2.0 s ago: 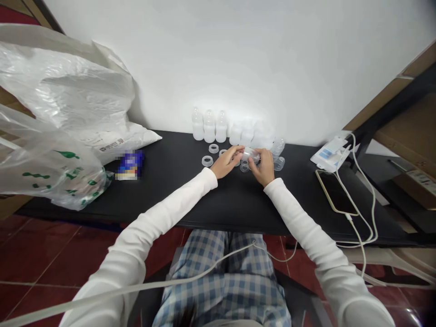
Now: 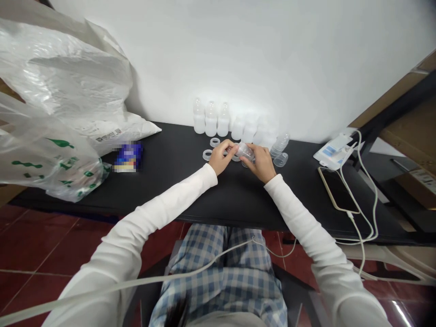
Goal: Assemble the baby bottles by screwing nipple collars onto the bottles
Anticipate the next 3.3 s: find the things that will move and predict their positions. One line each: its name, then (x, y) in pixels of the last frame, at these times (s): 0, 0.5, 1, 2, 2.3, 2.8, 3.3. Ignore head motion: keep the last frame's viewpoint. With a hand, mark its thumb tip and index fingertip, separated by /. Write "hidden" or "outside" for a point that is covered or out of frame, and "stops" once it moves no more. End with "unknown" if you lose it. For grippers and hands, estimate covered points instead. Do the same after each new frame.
clear dome cap: (247, 153) (281, 149) (281, 158) stops
translucent collar ring: (235, 151) (221, 144) (224, 147) (242, 153) (240, 156) (210, 139) (206, 144)
clear silicone nipple: hidden (226, 144) (232, 147) (246, 155) (245, 157) (270, 153) (274, 151)
left hand: (240, 145)/(234, 152) (221, 132)/(216, 145) (228, 138)/(221, 150) (241, 155)/(240, 149) (239, 150)/(243, 152) (211, 131)/(210, 138) (206, 145)/(203, 139)
right hand: (240, 157)/(243, 144) (268, 143)/(278, 135) (276, 155)/(290, 153) (243, 161)/(244, 158) (242, 160)/(242, 163) (262, 150)/(262, 146) (272, 151)/(271, 145)

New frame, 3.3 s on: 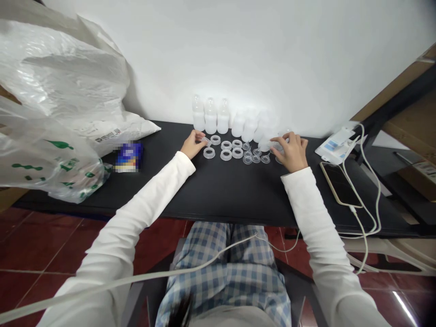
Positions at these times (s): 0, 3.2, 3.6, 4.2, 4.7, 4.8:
frosted baby bottle: (223, 123) (223, 123) (222, 123) (237, 152) (222, 151) (218, 150)
clear dome cap: (224, 104) (224, 104) (224, 104) (257, 151) (248, 155) (242, 154)
translucent collar ring: (223, 112) (223, 112) (233, 127) (250, 152) (240, 153) (234, 152)
right hand: (273, 147)/(272, 141) (226, 113)/(227, 92) (220, 114)/(221, 104) (263, 135)/(264, 149) (236, 162)/(241, 153) (236, 163)/(237, 160)

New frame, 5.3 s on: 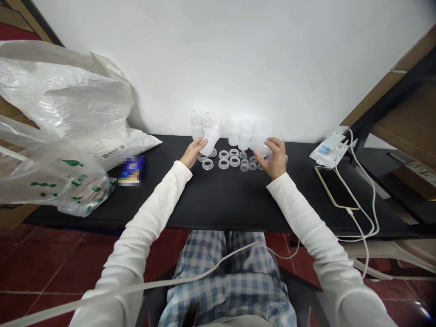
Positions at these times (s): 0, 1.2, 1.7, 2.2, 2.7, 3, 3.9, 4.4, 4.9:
frosted baby bottle: (209, 143) (221, 152) (225, 158) (224, 163) (225, 155) (211, 139) (226, 134) stops
clear dome cap: (266, 152) (284, 159) stops
translucent collar ring: (215, 132) (235, 153) (239, 161) (240, 161) (241, 155) (262, 151) (261, 151) (253, 156) (237, 161)
clear silicone nipple: (218, 125) (243, 154) (244, 155) (246, 156) (247, 157) (265, 155) (264, 153) (255, 159) (244, 164)
left hand: (207, 139)/(211, 140) (218, 157)/(222, 144) (220, 159)/(228, 153) (226, 168)/(224, 155) (224, 162)/(223, 149) (214, 145)/(208, 137) (228, 138)/(221, 133) (234, 148)/(235, 139) (234, 156)/(239, 165)
right hand: (255, 150)/(260, 144) (248, 155)/(249, 150) (235, 167)/(236, 154) (242, 164)/(235, 159) (244, 159)/(242, 151) (254, 153)/(256, 146) (253, 151)/(261, 142) (242, 160)/(250, 146) (238, 167)/(238, 155)

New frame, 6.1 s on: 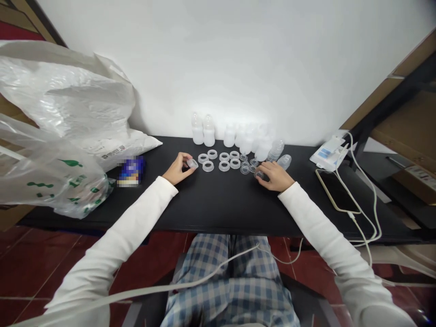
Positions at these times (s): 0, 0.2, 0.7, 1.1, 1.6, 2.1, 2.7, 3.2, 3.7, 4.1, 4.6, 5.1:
frosted baby bottle: (209, 135) (209, 135) (209, 135) (208, 131) (214, 132) (227, 150) (231, 164) (218, 161) (223, 160) (223, 156) (213, 136) (223, 133)
clear dome cap: (208, 119) (208, 119) (208, 119) (208, 118) (215, 120) (248, 150) (249, 162) (240, 161) (243, 159) (247, 157) (264, 151) (265, 149)
translucent collar ring: (208, 126) (208, 126) (208, 126) (209, 125) (215, 127) (240, 150) (242, 162) (234, 160) (236, 158) (240, 155) (259, 145) (261, 144)
left hand: (196, 168)/(191, 158) (197, 170)/(194, 162) (192, 162)/(191, 153) (209, 138)/(206, 121) (220, 135)/(211, 124) (224, 154)/(229, 146) (231, 172)/(235, 154) (219, 152)/(223, 155) (219, 159)/(224, 150) (223, 161)/(223, 146) (218, 137)/(210, 133) (227, 137)/(219, 131)
right hand: (256, 176)/(256, 174) (257, 170)/(256, 164) (245, 121)/(245, 122) (243, 126)/(244, 128) (249, 149)/(243, 147) (249, 153)/(249, 141) (250, 156)/(247, 159) (239, 165)/(234, 165) (234, 166)/(237, 150) (246, 158)/(241, 159) (254, 149)/(262, 142) (255, 149)/(264, 141)

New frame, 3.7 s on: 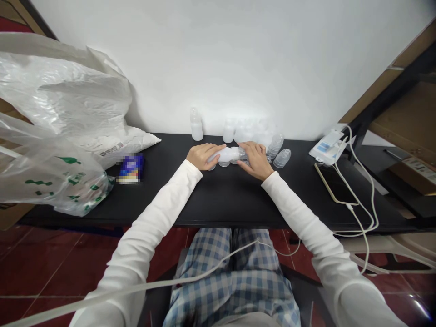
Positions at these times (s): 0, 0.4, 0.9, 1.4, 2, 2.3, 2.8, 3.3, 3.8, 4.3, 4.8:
frosted baby bottle: (223, 155) (222, 151) (212, 132) (222, 129) stops
clear dome cap: (243, 154) (246, 152) (264, 145) (264, 144) (249, 155) (249, 155) (249, 154) (238, 155) (248, 152) (239, 155) (272, 142)
translucent collar ring: (236, 153) (239, 150) (259, 140) (259, 139) (241, 151) (240, 154) (240, 153) (230, 154) (241, 151) (232, 154) (218, 144)
left hand: (219, 155)/(224, 146) (223, 157)/(222, 142) (217, 133)/(209, 129) (226, 133)/(218, 127) (238, 149)/(243, 146) (238, 150)/(239, 150) (241, 150)/(233, 156) (229, 153)/(224, 153) (239, 150)/(234, 155) (234, 147)/(226, 154) (219, 134)/(214, 146)
right hand: (234, 162)/(236, 145) (246, 153)/(240, 155) (254, 145)/(262, 137) (255, 144)/(264, 136) (240, 154)/(245, 148) (242, 153)/(247, 151) (242, 149)/(249, 155) (240, 160)/(229, 159) (239, 153)/(242, 147) (238, 161)/(231, 160) (265, 142)/(270, 130)

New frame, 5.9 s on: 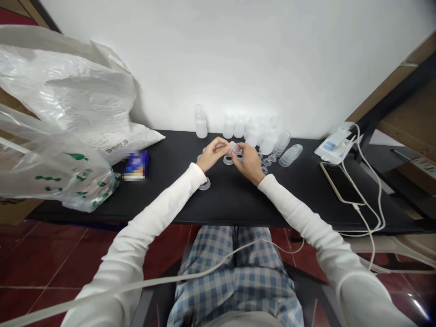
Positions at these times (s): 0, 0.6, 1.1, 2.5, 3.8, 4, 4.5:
frosted baby bottle with clear cap: (201, 123) (201, 123) (201, 123) (201, 123) (201, 115) (217, 121) (238, 150)
translucent collar ring: (232, 148) (224, 156) (209, 159) hidden hidden hidden hidden
clear silicone nipple: (236, 150) (230, 159) (251, 167) (252, 170) hidden hidden hidden
translucent collar ring: (229, 159) (229, 159) (229, 159) (230, 159) (208, 159) (208, 159) hidden
translucent collar ring: (239, 157) (239, 157) (239, 157) (237, 155) (217, 154) (217, 154) hidden
left hand: (234, 147)/(227, 147) (226, 144)/(225, 156) (218, 164)/(214, 161) (241, 158)/(240, 145) (207, 127)/(197, 120) (215, 132)/(207, 118) (228, 155)/(226, 145)
right hand: (231, 155)/(233, 148) (232, 163)/(227, 164) (248, 168)/(247, 166) (256, 160)/(254, 160) (227, 170)/(227, 173) (234, 162)/(231, 157) (261, 144)/(252, 150)

